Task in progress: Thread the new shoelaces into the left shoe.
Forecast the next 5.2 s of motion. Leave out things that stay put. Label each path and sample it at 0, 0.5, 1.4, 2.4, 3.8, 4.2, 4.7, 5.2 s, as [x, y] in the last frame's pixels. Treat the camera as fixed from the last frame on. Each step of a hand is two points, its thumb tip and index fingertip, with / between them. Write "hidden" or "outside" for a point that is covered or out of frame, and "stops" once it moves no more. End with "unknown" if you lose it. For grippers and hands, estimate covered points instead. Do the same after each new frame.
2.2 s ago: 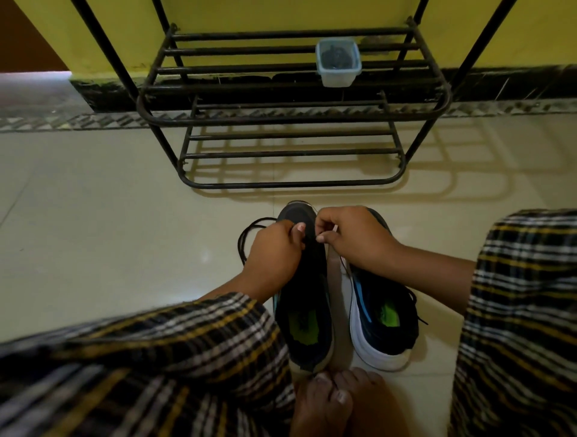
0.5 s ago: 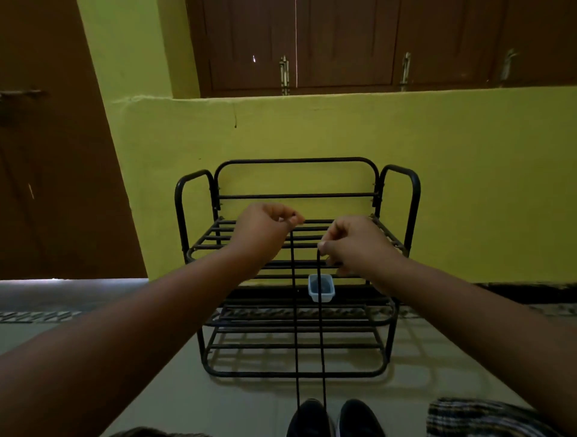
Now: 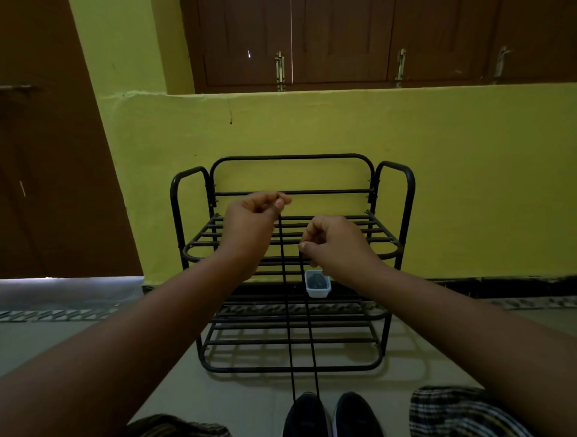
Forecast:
black shoelace: [289, 324] [288, 324] [291, 337] [294, 328] [304, 310] [298, 310] [300, 319] [300, 315]
left hand: [279, 198]/[292, 195] [289, 223]/[289, 222] [300, 245]/[288, 235] [302, 240]/[304, 237] [309, 223]/[316, 224] [304, 231]/[312, 233] [305, 240]/[314, 241] [309, 235]/[314, 231]
right hand: [299, 239]/[301, 243] [311, 211]/[309, 216] [300, 244]/[297, 245] [304, 231]/[305, 235] [313, 218]/[311, 221] [308, 223]/[306, 223] [307, 233]/[305, 235] [307, 226]/[305, 229]

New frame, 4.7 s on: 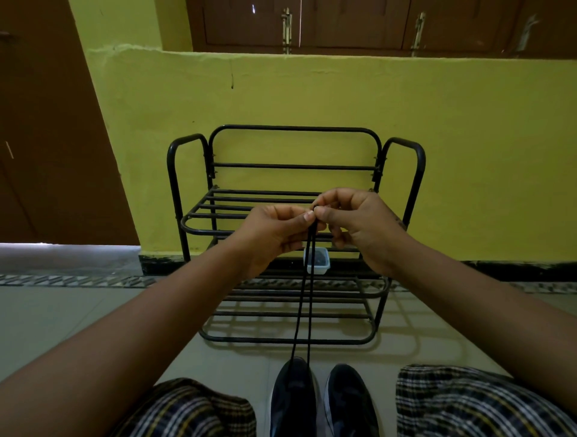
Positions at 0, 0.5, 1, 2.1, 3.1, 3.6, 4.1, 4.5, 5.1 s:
black sneaker with white sole (left shoe): [294, 405] [294, 405] [294, 405] [295, 426] [293, 428] [291, 427] [292, 418] stops
black shoelace: [303, 296] [303, 292] [276, 316] [273, 370] [274, 373] [273, 371] [269, 385] [272, 380] [265, 393]
left hand: [312, 216]/[321, 217] [316, 211]/[322, 206] [267, 208]/[274, 215] [278, 402]/[287, 406] [281, 402]/[291, 396] [283, 390]/[287, 394] [241, 360]/[248, 361] [267, 399]/[269, 404] [234, 376]/[238, 363]
right hand: [315, 208]/[312, 210] [314, 201]/[313, 204] [321, 226]/[317, 231] [293, 393]/[293, 393] [292, 394]/[292, 400] [288, 398]/[290, 398] [278, 414]/[281, 414] stops

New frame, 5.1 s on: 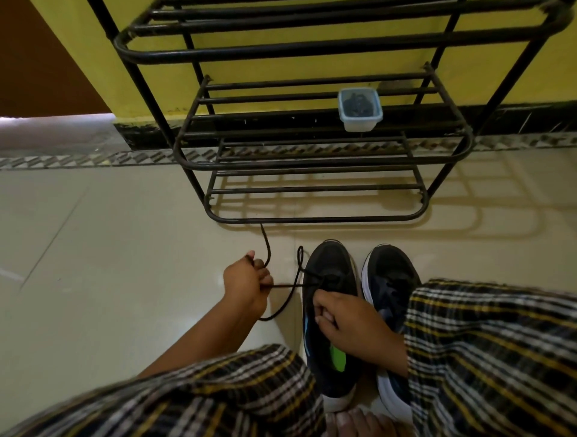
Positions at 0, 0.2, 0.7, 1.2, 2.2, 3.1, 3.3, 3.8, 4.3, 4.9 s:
black shoelace: [294, 286] [292, 292] [292, 295] [289, 298] [298, 271] [294, 263] [247, 302] [250, 299] [292, 354] [287, 353]
left hand: [253, 268]/[256, 255] [267, 279]/[273, 276] [268, 327]/[263, 325] [250, 298]/[243, 302] [262, 237]/[269, 229] [322, 273]/[330, 275] [318, 265]/[323, 275] [313, 260]/[322, 277] [318, 272]/[326, 281] [319, 289]/[322, 290]
right hand: [313, 311]/[318, 310] [313, 312]/[318, 311] [315, 313]/[320, 313] [315, 313]/[321, 314] [330, 309]/[338, 289] [340, 303]/[348, 305] [338, 304]/[348, 308] [336, 311]/[356, 325] [336, 315]/[359, 329] [330, 318]/[354, 330]

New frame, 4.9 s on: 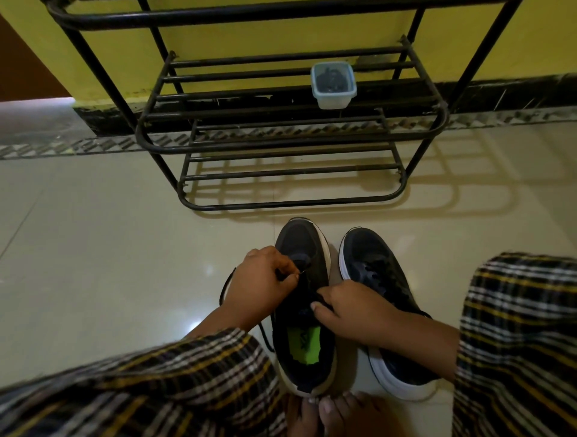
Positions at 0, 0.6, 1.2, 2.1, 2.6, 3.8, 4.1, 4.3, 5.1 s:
black shoelace: [265, 338] [224, 291] [225, 291] [252, 267] [309, 261] [306, 254] [307, 237] [310, 235] [321, 227]
left hand: [297, 272]/[300, 273] [300, 275]/[304, 279] [308, 266]/[311, 282] [304, 272]/[306, 277] [301, 287]/[278, 260] [304, 291]/[284, 255] [304, 291]/[277, 256] [303, 290]/[280, 255] [309, 288]/[283, 259]
right hand: [307, 301]/[331, 311] [306, 303]/[331, 311] [304, 304]/[328, 313] [307, 266]/[310, 270] [316, 218]/[319, 225] [298, 212]/[295, 223] [309, 179]/[302, 188] unknown

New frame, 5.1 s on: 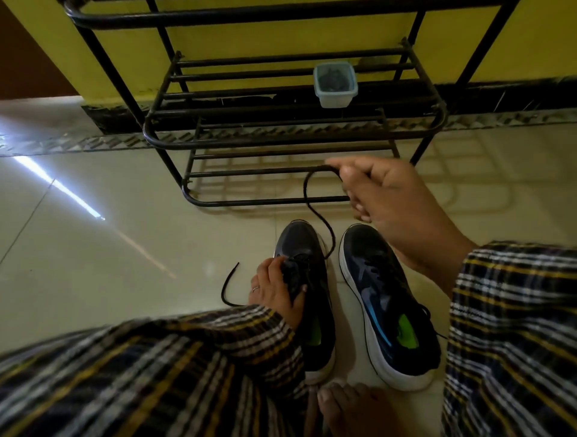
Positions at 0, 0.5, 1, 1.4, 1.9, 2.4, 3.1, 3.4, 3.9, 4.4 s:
black shoelace: [322, 219] [334, 267] [302, 260] [291, 269] [289, 270] [299, 263] [293, 265] [289, 272] [293, 269] [300, 271]
left hand: [310, 282]/[285, 253] [294, 273]/[292, 269] [283, 276]/[291, 272] [281, 279]/[292, 276] [281, 279]/[291, 274] [281, 280]/[295, 262] [280, 282]/[294, 266] [281, 283]/[292, 275] [288, 275]/[294, 269] [292, 269]/[293, 276]
right hand: [343, 164]/[323, 156] [325, 216]/[317, 220] [318, 249]/[315, 253] [296, 270]/[296, 276] [296, 268]/[295, 274] [317, 264]/[317, 270] [304, 261]/[305, 264] [294, 269]/[296, 275] [297, 266]/[299, 274] [301, 273]/[297, 266]

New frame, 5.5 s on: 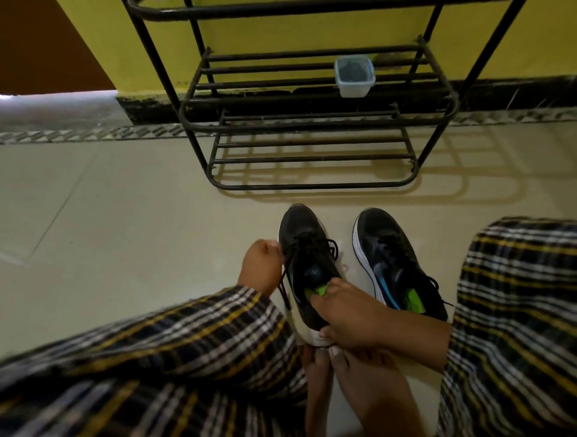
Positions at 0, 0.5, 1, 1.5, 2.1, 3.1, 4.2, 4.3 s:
black sneaker with white sole (left shoe): [309, 270] [323, 269] stops
black shoelace: [287, 266] [292, 255] [292, 267] [294, 277] [291, 286] [301, 282] [293, 247] [294, 247]
left hand: [272, 240]/[281, 254] [267, 223]/[280, 230] [290, 284]/[283, 297] [289, 303]/[280, 321] [260, 281]/[259, 281] [305, 245]/[323, 240] [262, 249]/[267, 252] [262, 250]/[267, 253]
right hand: [316, 323]/[314, 298] [313, 322]/[317, 299] [312, 321]/[314, 298] [312, 322]/[318, 298] [310, 323]/[318, 299] [309, 265]/[310, 251] [355, 227]/[360, 236] [361, 225]/[359, 234]

